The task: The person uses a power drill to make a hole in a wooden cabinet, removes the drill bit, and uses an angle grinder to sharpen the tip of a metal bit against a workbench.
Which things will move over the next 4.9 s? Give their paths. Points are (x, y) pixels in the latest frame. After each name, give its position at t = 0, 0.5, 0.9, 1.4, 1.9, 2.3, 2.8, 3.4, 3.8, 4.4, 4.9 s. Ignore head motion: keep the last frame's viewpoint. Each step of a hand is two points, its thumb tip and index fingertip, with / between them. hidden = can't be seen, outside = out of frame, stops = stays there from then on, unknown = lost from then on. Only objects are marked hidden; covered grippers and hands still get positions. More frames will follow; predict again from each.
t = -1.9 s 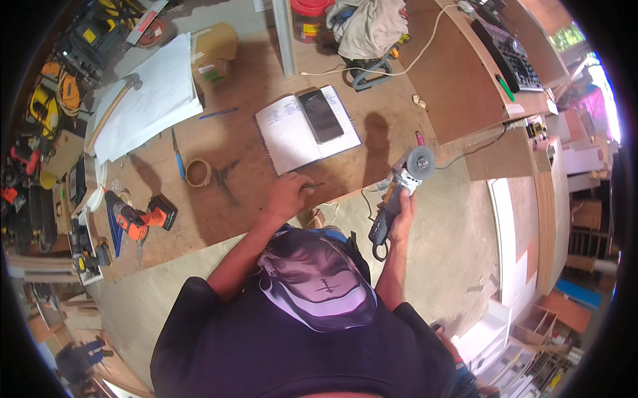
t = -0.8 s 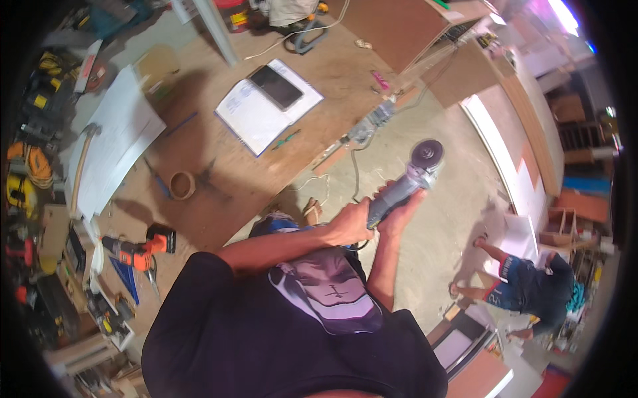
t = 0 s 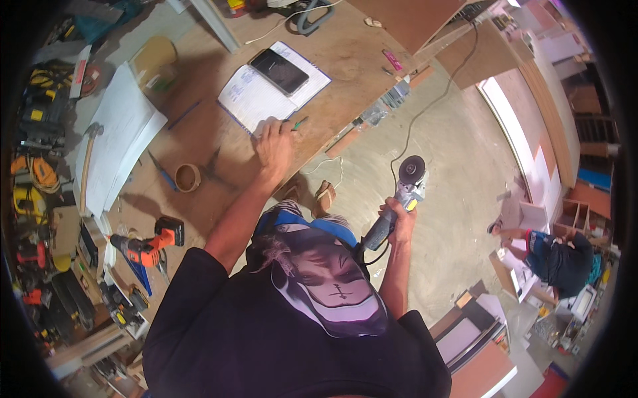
grey corded angle grinder: (404, 197) (375, 217) (369, 210) (366, 198) (365, 189) (369, 186) (379, 187) (376, 186) (381, 191) (365, 184) (366, 181)
green metal drill bit: (297, 124) (336, 132) (336, 132) (341, 137) (341, 137) (340, 134) (352, 129) (353, 128) (356, 137) (341, 136) (341, 136)
left hand: (292, 134)/(289, 128) (330, 131)/(332, 128) (327, 132)/(331, 127) (331, 135)/(333, 133) (334, 137)/(338, 133) (335, 136)/(338, 131) (349, 128)/(349, 127) (351, 130)/(349, 127) (340, 133)/(345, 129) (333, 135)/(336, 133) (333, 135)/(336, 132)
right hand: (391, 201)/(395, 197) (362, 217)/(370, 213) (356, 207)/(366, 204) (354, 195)/(365, 192) (353, 186)/(365, 182) (356, 184)/(366, 181) (365, 180)/(373, 178) (362, 181)/(370, 179) (365, 184)/(372, 182) (351, 183)/(363, 179) (352, 180)/(364, 176)

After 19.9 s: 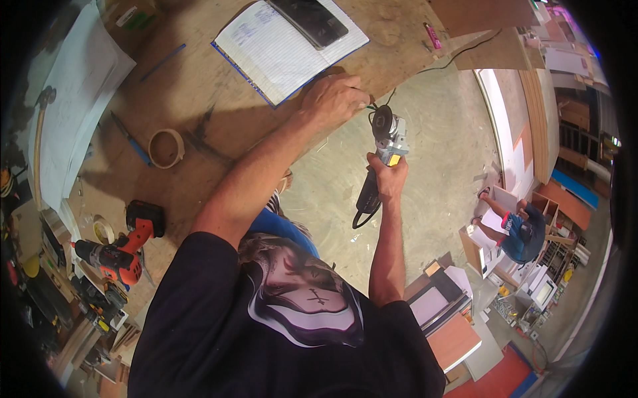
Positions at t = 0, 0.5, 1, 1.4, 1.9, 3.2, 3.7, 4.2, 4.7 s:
grey corded angle grinder: (386, 156) (387, 155) (383, 155) (382, 157) (383, 156) (383, 156) (394, 180) (392, 187) (391, 185)
green metal drill bit: (371, 107) (371, 108) (371, 108) (371, 107) (372, 108) (370, 107) (378, 95) (399, 108) (373, 103)
left hand: (362, 104)/(364, 102) (363, 105)/(364, 104) (362, 106)/(363, 104) (362, 105)/(366, 104) (361, 105)/(363, 103) (359, 107)/(361, 103) (370, 97)/(368, 98) (388, 109)/(392, 122) (366, 108)/(362, 112)
right hand: (371, 155)/(381, 151) (372, 154)/(382, 150) (370, 155)/(381, 151) (369, 155)/(381, 150) (370, 156)/(380, 152) (369, 155)/(380, 151) (383, 176)/(392, 174) (380, 183)/(389, 180) (379, 181)/(388, 179)

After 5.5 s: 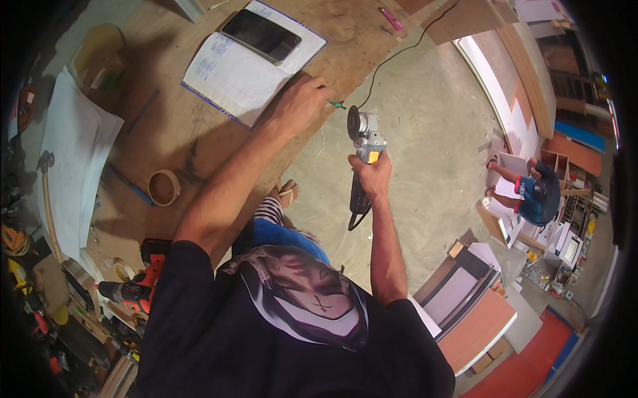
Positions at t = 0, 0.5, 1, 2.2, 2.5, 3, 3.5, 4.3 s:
left hand: (324, 104)/(327, 96) (329, 102)/(334, 96) (328, 98)/(333, 96) (330, 96)/(335, 93) (330, 96)/(334, 92) (330, 95)/(334, 91) (330, 95)/(333, 92) (335, 93)/(332, 89)

